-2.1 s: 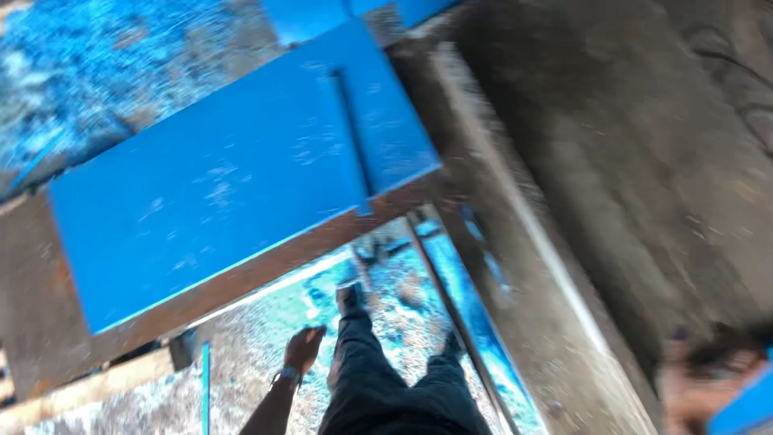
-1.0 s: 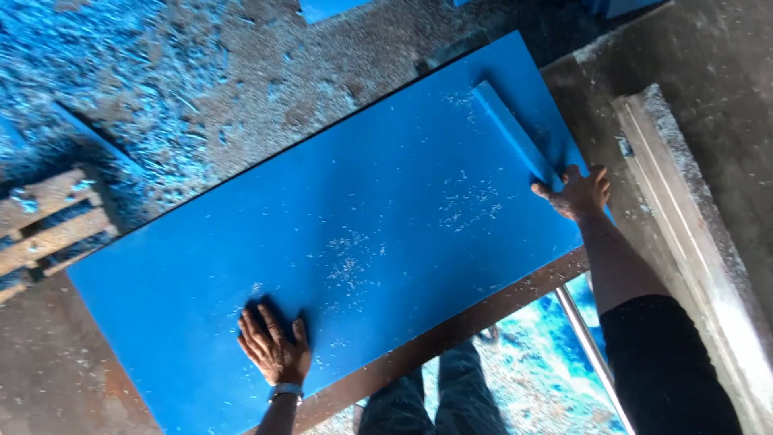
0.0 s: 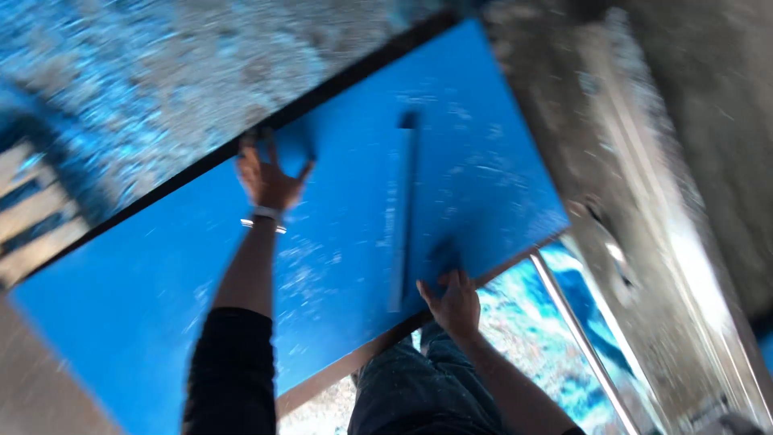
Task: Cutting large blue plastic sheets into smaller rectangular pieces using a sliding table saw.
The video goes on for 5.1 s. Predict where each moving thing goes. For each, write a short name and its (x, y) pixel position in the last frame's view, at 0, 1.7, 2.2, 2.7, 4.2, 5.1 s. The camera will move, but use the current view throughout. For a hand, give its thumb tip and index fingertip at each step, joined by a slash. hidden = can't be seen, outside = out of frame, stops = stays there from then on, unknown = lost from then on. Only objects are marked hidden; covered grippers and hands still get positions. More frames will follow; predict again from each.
large blue plastic sheet: (308, 248) (402, 366) (422, 425) (476, 429) (538, 332) (530, 322)
blue plastic push stick: (400, 220) (400, 220) (400, 220) (400, 220) (624, 324) (608, 305)
brown metal sliding saw table: (36, 387) outside outside outside outside outside
left hand: (313, 159)/(269, 129) (448, 328)/(403, 297) (477, 402)/(440, 381) (520, 398)/(482, 378) (376, 417)/(340, 428) (340, 412)/(313, 434)
right hand: (418, 289)/(442, 287) (530, 428)/(522, 419) outside outside (601, 379)/(629, 378) (589, 345)/(613, 355)

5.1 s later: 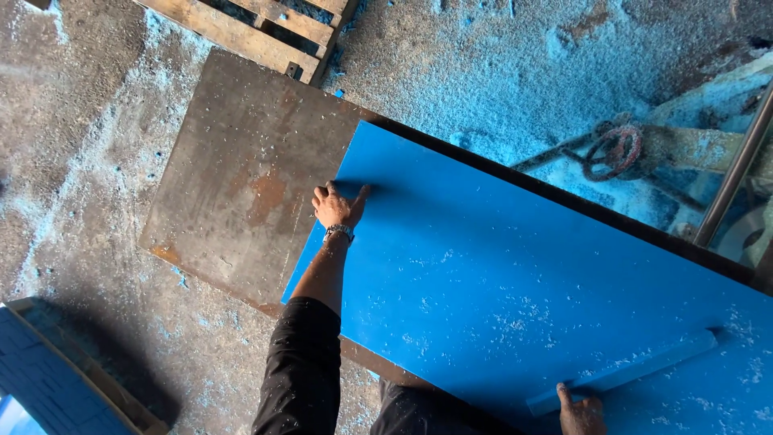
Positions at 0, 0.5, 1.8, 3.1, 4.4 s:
large blue plastic sheet: (556, 302) (560, 309) (555, 421) (522, 393) (542, 385)
blue plastic push stick: (622, 372) (630, 368) outside outside outside
brown metal sliding saw table: (242, 181) (242, 181) outside (320, 419) (333, 424)
left hand: (366, 189)/(331, 185) (369, 200)/(332, 187) outside outside outside
right hand: (565, 383)/(576, 411) (569, 388)/(578, 403) outside outside outside

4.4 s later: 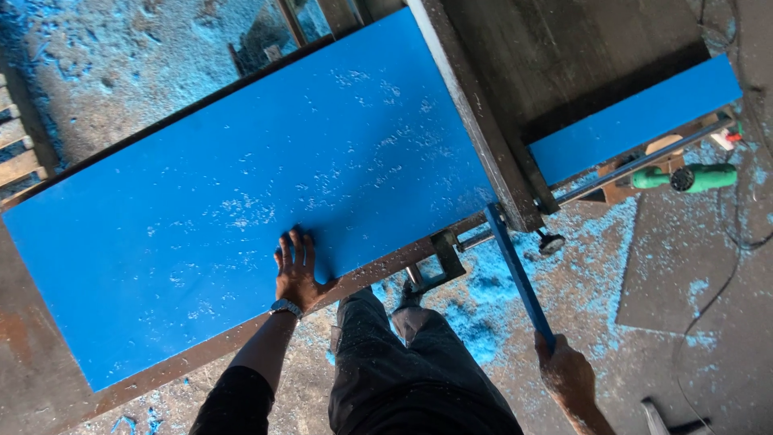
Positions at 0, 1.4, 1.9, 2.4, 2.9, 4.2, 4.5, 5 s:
large blue plastic sheet: (254, 197) (242, 183) (234, 183) (230, 167) (212, 144) (138, 60) (128, 34) (97, 7)
blue plastic push stick: (521, 278) (516, 265) (511, 260) (504, 237) (493, 214) (447, 139) (430, 88) (416, 41)
brown metal sliding saw table: (30, 356) (13, 351) (11, 353) (30, 353) (7, 331) outside outside outside
left hand: (340, 277)/(307, 235) (334, 265)/(298, 224) (328, 262)/(293, 219) (321, 245)/(284, 201) (312, 229)/(274, 185) (278, 178)/(238, 128) (271, 155)/(234, 107) (254, 139)/(221, 100)
right hand: (539, 340)/(553, 358) (536, 325)/(551, 343) (530, 319)/(543, 336) (523, 298)/(537, 315) (514, 280)/(528, 299) (476, 210)/(492, 228) (455, 158)/(478, 183) (448, 115)/(469, 147)

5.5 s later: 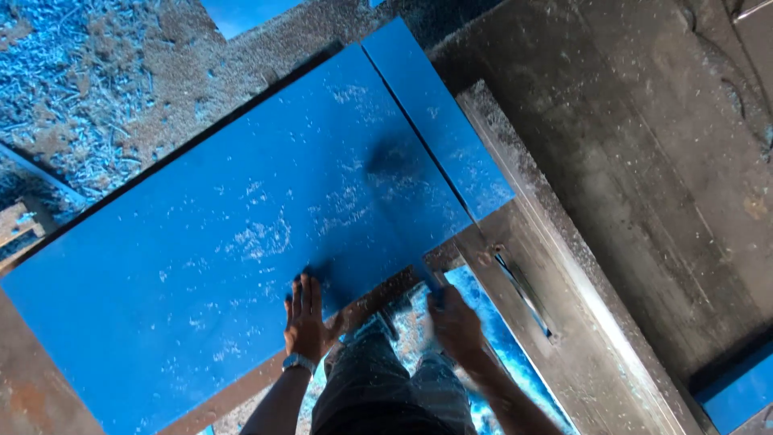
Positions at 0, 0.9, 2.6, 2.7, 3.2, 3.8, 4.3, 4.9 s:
large blue plastic sheet: (242, 248) (218, 177) (416, 145) (416, 145) (416, 145) (416, 145) (200, 217) (181, 230)
blue plastic push stick: (405, 239) (307, 159) (307, 159) (307, 159) (307, 159) (307, 159) (307, 159) (303, 200)
narrow blue plastic rectangle: (437, 118) (409, 72) (748, 290) (751, 295) (752, 302) (708, 407) stops
brown metal sliding saw table: (36, 393) (429, 233) (429, 233) (429, 233) (429, 233) (429, 233) (429, 233) outside
left hand: (344, 310)/(312, 278) (320, 214)/(295, 189) unknown
right hand: (430, 300)/(441, 301) (410, 91)/(422, 58) (691, 263)/(721, 275) (680, 265)/(718, 277) (664, 272)/(700, 282) (695, 261)/(716, 268) (330, 270)/(347, 242) (312, 278)/(339, 266)

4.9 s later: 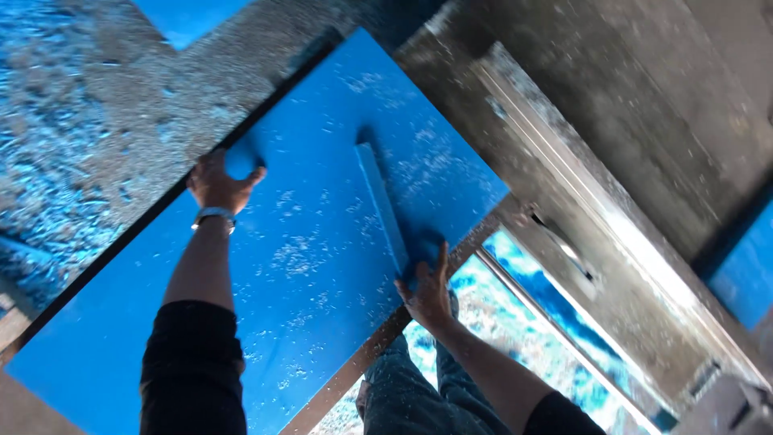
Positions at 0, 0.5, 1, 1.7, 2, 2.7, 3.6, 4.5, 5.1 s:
large blue plastic sheet: (266, 266) (293, 272) (322, 303) (406, 390) (440, 400) (449, 354) outside outside outside
blue plastic push stick: (384, 210) (383, 245) (401, 295) (509, 354) (534, 359) (528, 320) (609, 426) outside outside
brown metal sliding saw table: (24, 413) (47, 399) (109, 431) outside outside outside stops
left hand: (264, 174)/(223, 153) (279, 195)/(244, 169) (296, 238)/(263, 215) (376, 299)/(346, 280) (423, 309)/(394, 289) outside outside outside outside
right hand: (398, 283)/(419, 266) (393, 316)/(417, 299) (419, 363)/(437, 346) (540, 398)/(549, 376) (562, 402)/(574, 383) (562, 357)/(583, 348) outside/(674, 430) (589, 277)/(604, 247) (669, 337)/(673, 362)

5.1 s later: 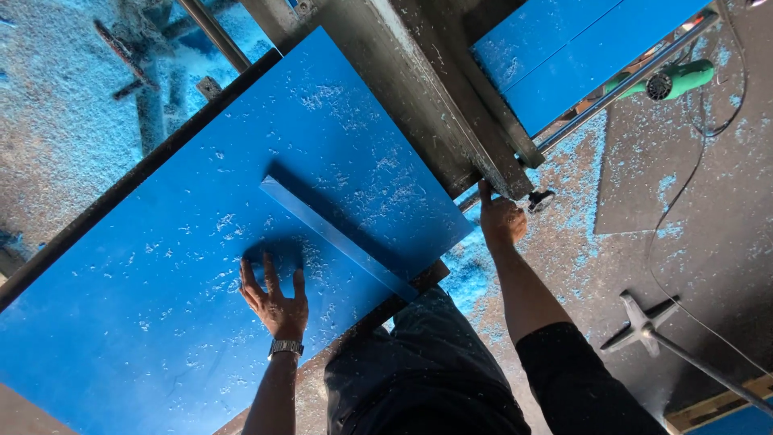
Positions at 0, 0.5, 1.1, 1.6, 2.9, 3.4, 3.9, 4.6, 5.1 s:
large blue plastic sheet: (217, 266) (219, 259) (203, 265) (199, 272) (235, 193) (277, 246) (261, 246) (248, 240) (262, 224)
left hand: (299, 269)/(266, 253) (300, 268)/(268, 251) (319, 258)/(290, 239) (315, 260)/(293, 237) (100, 303)/(76, 297) (112, 343)/(105, 363) (92, 341)/(98, 350) (86, 340)/(93, 348) (100, 321)/(99, 343)
right hand: (481, 185)/(491, 218) (494, 186)/(503, 205) (471, 218)/(472, 188) (468, 185)/(474, 180) (406, 179)/(419, 198) (457, 212)/(459, 236) (444, 213)/(450, 236) (436, 203)/(441, 229) (440, 194)/(453, 218)

